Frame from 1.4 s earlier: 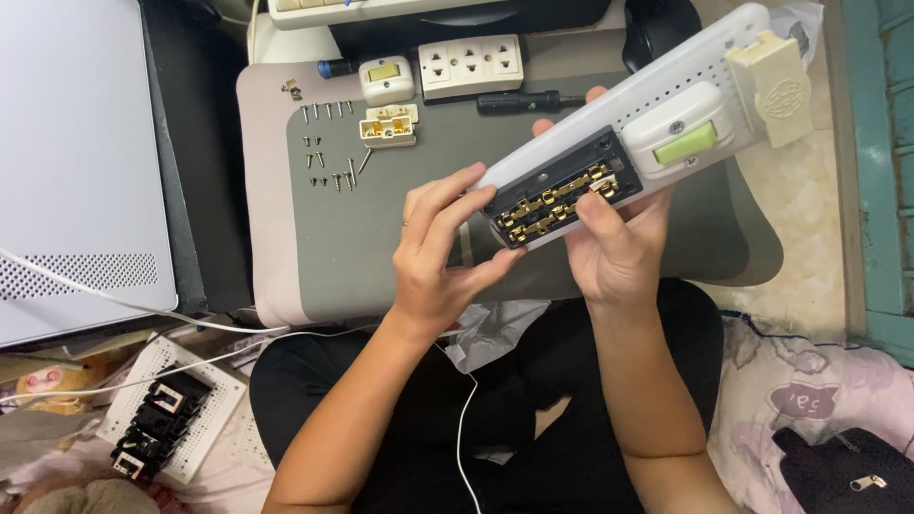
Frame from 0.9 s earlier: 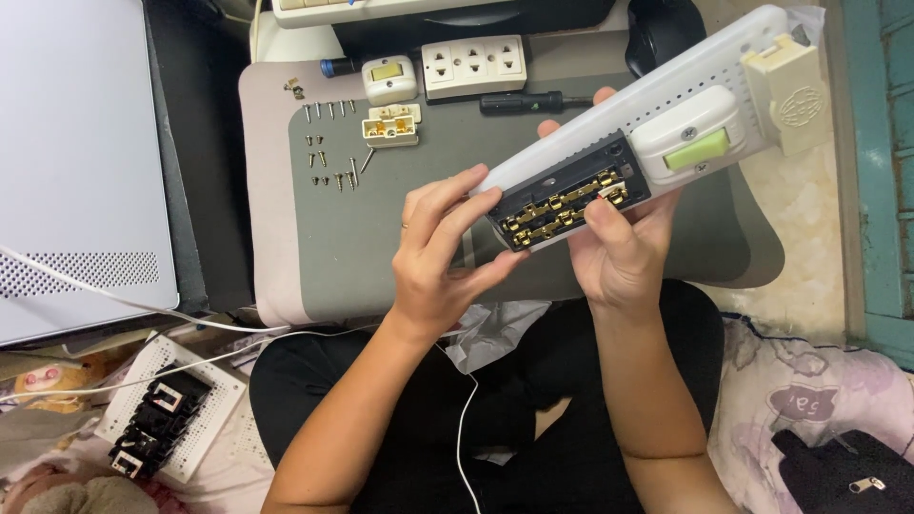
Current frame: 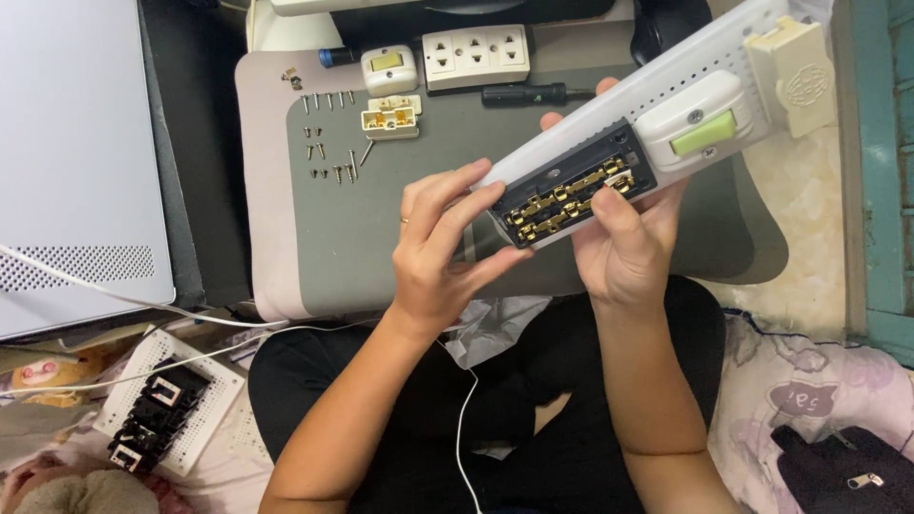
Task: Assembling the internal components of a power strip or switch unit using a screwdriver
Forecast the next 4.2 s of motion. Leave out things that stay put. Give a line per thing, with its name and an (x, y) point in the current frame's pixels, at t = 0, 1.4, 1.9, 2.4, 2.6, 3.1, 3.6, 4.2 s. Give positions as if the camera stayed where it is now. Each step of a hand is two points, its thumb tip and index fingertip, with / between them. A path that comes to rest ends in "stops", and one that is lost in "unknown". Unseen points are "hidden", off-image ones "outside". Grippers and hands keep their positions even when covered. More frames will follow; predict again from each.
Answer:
white switch panel with black socket base: (657, 134) (649, 130) (642, 128) (643, 128) (643, 125) (606, 130) (575, 137) (508, 180)
small metal screw: (338, 173) (338, 173) (338, 173) (338, 173) (338, 173) (338, 173) (371, 184) (424, 202)
left hand: (531, 247)/(496, 187) (539, 254)/(497, 194) (537, 250)/(495, 193) (538, 245)/(497, 193) (542, 256)/(497, 197) (277, 157)/(295, 138) (337, 182)/(334, 167) (422, 199)/(408, 199)
right hand: (599, 191)/(662, 98) (588, 190)/(660, 88) (580, 188)/(657, 87) (578, 190)/(666, 92) (591, 190)/(643, 88) (566, 190)/(626, 94) (541, 203)/(584, 102) (484, 234)/(512, 132)

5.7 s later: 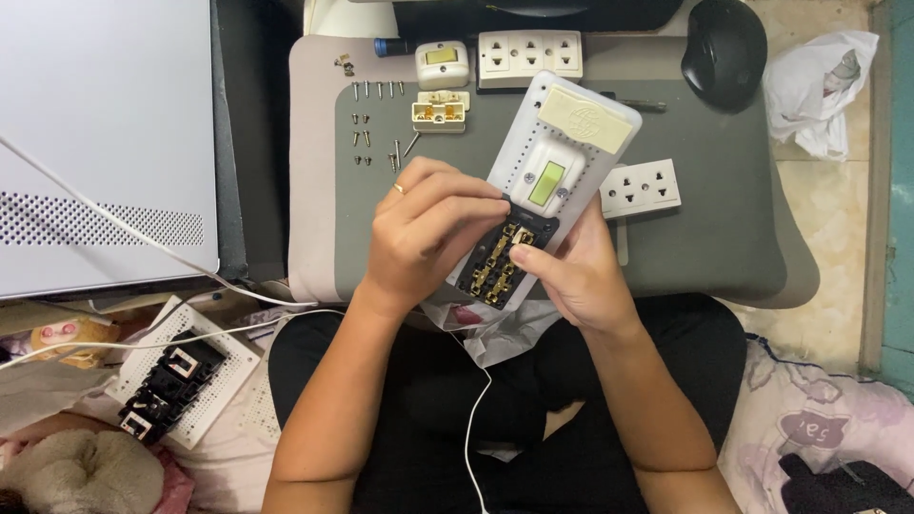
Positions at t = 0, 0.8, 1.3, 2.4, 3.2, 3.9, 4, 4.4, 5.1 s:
white switch panel with black socket base: (540, 191) (738, 158) (677, 176) (527, 206) (526, 211) (517, 216) (520, 212) (496, 235) (510, 226)
black screwdriver: (628, 103) hidden hidden (461, 208) hidden hidden hidden (408, 277) hidden
left hand: (501, 200)/(507, 207) (607, 113)/(602, 113) (562, 148)/(575, 131) (473, 226)/(410, 185) (482, 216)/(487, 209) (477, 238)/(486, 229) (453, 238)/(461, 228) (388, 289)/(442, 286) (363, 244)/(433, 271)
right hand: (511, 250)/(560, 151) (718, 197)/(738, 111) (658, 218)/(682, 127) (515, 245)/(529, 168) (505, 245)/(525, 170) (502, 250)/(521, 173) (504, 250)/(521, 177) (488, 276)/(506, 192) (486, 274)/(517, 194)

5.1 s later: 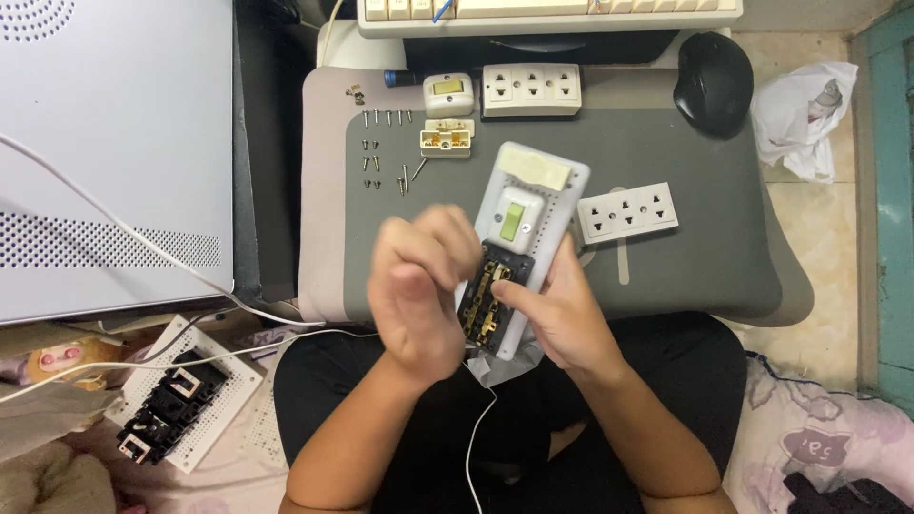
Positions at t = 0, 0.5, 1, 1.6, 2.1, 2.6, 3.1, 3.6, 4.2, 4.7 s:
white switch panel with black socket base: (517, 246) (535, 237) (529, 244) (533, 251) (541, 246) (553, 237) (553, 238) (543, 242) (527, 254) (527, 254)
left hand: (392, 265)/(452, 290) (375, 247)/(434, 283) (378, 251)/(429, 285) (400, 300)/(419, 338) (385, 300)/(419, 336) (398, 297)/(432, 331) (419, 305)/(456, 337) (405, 286)/(449, 327) (426, 308)/(439, 346) (452, 334)/(461, 364)
right hand: (494, 292)/(523, 215) (508, 281)/(548, 204) (510, 294)/(538, 218) (509, 303)/(543, 217) (512, 299)/(549, 217) (526, 293)/(564, 211) (525, 292)/(559, 215) (516, 290)/(553, 205) (511, 303)/(536, 210) (509, 301)/(531, 203)

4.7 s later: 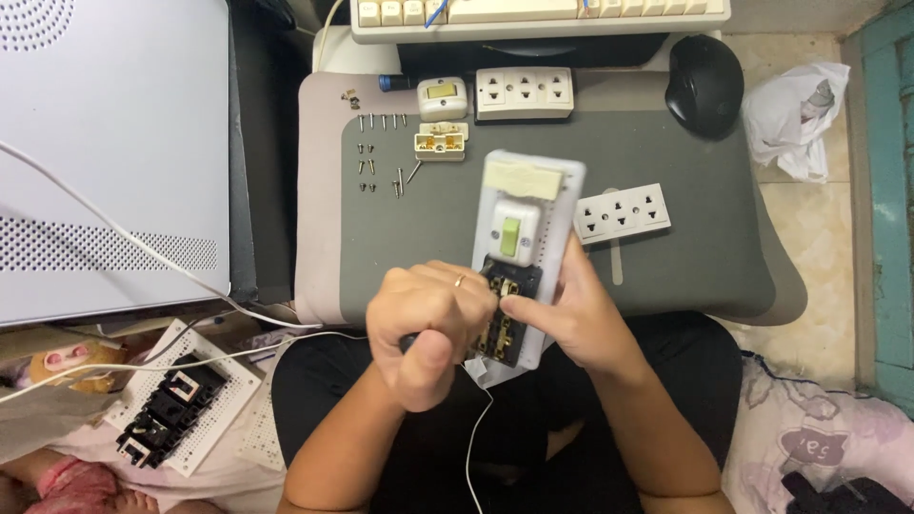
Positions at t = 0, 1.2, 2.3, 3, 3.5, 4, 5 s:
white switch panel with black socket base: (520, 257) (709, 192) (660, 186) (644, 189) (662, 191) (680, 192) (691, 196)
black screwdriver: (410, 343) (519, 283) (358, 194) (379, 193) (489, 274) (517, 296) (514, 298)
small metal screw: hidden (696, 190) (640, 177) (623, 178) (641, 176) (664, 176) (680, 177)
small metal screw: (396, 188) (396, 188) (396, 188) (475, 223) (546, 254) (571, 266) (574, 268)
left hand: (441, 336)/(452, 366) (586, 282)/(558, 210) (369, 176)/(386, 169) (384, 197)/(378, 194) (544, 248)/(527, 260) (553, 244)/(532, 281) (569, 263)/(554, 272)
right hand: (503, 303)/(523, 207) (667, 237)/(731, 173) (623, 218)/(693, 153) (612, 219)/(673, 152) (626, 215)/(695, 156) (646, 216)/(720, 163) (663, 232)/(683, 156)

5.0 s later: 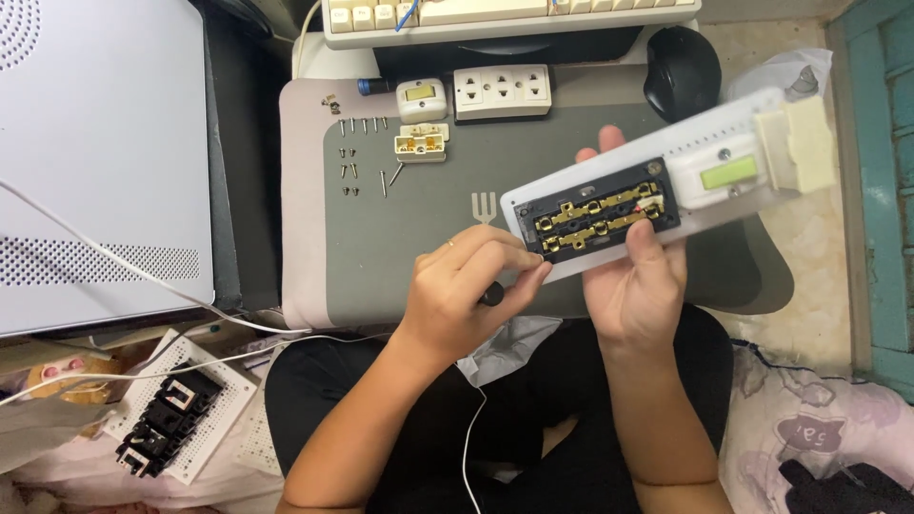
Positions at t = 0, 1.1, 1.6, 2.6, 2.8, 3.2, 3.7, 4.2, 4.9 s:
white switch panel with black socket base: (665, 186) (722, 224) (731, 226) (641, 178) (636, 181) (633, 188) (653, 184) (654, 184) (644, 174)
black screwdriver: (491, 294) (500, 282) (507, 279) (443, 288) (468, 289) (476, 286) (489, 279) (480, 282) (493, 294)
small metal screw: (654, 167) (682, 200) (685, 202) (597, 172) (590, 177) (586, 182) (606, 176) (608, 176) hidden
small metal screw: (548, 261) (563, 291) (568, 282) (560, 288) (555, 293) (552, 298) (563, 292) (566, 291) (583, 289)
left hand: (545, 256)/(529, 266) (563, 297)/(545, 293) (566, 286)/(551, 285) (369, 246)/(379, 262) (400, 269)/(414, 274) (418, 271)/(427, 273) (485, 276)/(495, 266) (476, 290)/(484, 263) (506, 299)/(504, 290)
right hand: (637, 222)/(659, 146) (733, 275)/(677, 170) (730, 289)/(697, 155) (677, 205)/(614, 135) (668, 211)/(607, 140) (665, 219)/(597, 144) (686, 215)/(614, 139) (686, 216)/(629, 139) (669, 197)/(603, 149)

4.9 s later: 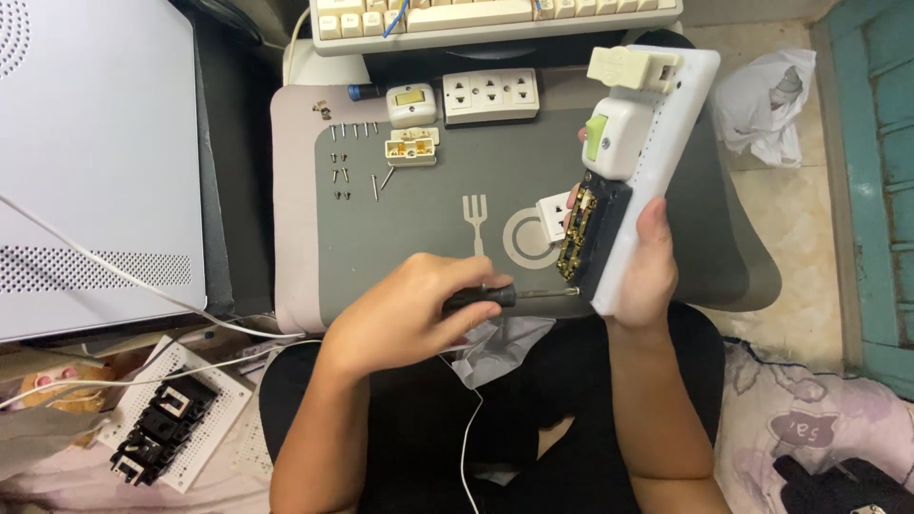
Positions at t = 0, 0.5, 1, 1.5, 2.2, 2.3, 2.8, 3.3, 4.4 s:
left hand: (499, 301)/(497, 293) (518, 296)/(519, 288) (520, 312)/(516, 301) (518, 305)/(524, 289) (518, 302)/(521, 297) (521, 304)/(526, 283) (516, 300)/(515, 293) (518, 310)/(516, 298) (523, 310)/(519, 299)
right hand: (655, 199)/(592, 153) (658, 196)/(594, 187) (651, 198)/(588, 189) (654, 200)/(596, 187) (658, 197)/(594, 175) (660, 192)/(594, 170) (655, 199)/(591, 181) (642, 212)/(588, 186) (647, 208)/(592, 188)

